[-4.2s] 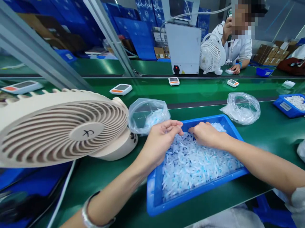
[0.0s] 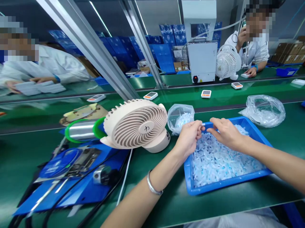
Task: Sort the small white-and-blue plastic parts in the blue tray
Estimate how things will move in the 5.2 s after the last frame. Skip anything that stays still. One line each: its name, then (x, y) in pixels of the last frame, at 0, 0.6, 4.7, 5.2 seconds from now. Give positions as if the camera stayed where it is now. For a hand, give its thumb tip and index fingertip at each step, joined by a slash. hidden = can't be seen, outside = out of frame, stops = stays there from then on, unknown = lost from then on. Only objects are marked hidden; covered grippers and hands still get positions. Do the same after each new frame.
right hand: (209, 129)/(210, 127) (213, 134)/(208, 137) unknown

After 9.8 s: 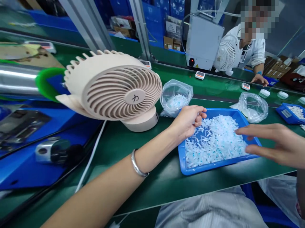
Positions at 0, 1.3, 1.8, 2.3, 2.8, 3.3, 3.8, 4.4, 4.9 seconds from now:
left hand: (204, 110)/(206, 110) (202, 109)/(203, 104) (208, 111)/(208, 111) (210, 141)/(208, 146) (211, 118)/(211, 118) (207, 112)/(206, 112) (209, 108)/(204, 112) (211, 108)/(204, 114) (210, 106)/(206, 114)

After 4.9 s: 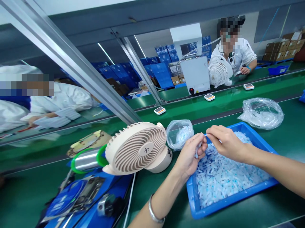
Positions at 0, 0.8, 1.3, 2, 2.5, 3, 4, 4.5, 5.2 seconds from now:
small white-and-blue plastic part: hidden hidden hidden (204, 136) (206, 135) (207, 136) (197, 139) hidden hidden
left hand: (206, 134)/(205, 141) (206, 136)/(206, 140) (207, 136)/(205, 144) (206, 133)/(205, 147) (203, 134)/(206, 135) (208, 136)/(208, 142) (198, 135)/(197, 139) (200, 140)/(195, 143) (199, 139)/(197, 136)
right hand: (210, 135)/(208, 141) (209, 132)/(207, 139) (211, 137)/(209, 145) (210, 138)/(209, 146) (210, 133)/(209, 138) (211, 135)/(209, 141) (208, 136)/(210, 131) (229, 161)/(226, 159) (214, 148)/(211, 149)

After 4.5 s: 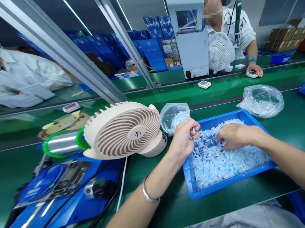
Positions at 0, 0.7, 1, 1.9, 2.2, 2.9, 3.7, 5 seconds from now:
handful of small white-and-blue plastic parts: (193, 132) (192, 134) (190, 131) (190, 131) (191, 132) (193, 136) (195, 133) (194, 142)
small white-and-blue plastic part: hidden hidden hidden (207, 128) (208, 121) (202, 126) hidden hidden
left hand: (199, 125)/(193, 128) (197, 124)/(196, 121) (195, 119)/(196, 121) (195, 119)/(197, 120) (208, 120)/(209, 127) (201, 124)/(199, 126) (199, 116)/(202, 123) (211, 123)/(207, 130)
right hand: (226, 147)/(222, 145) (211, 134)/(207, 135) (209, 135)/(207, 140) (211, 128)/(211, 134) (212, 122)/(211, 126) (214, 131)/(213, 137) (220, 138)/(219, 144) (208, 126)/(207, 132)

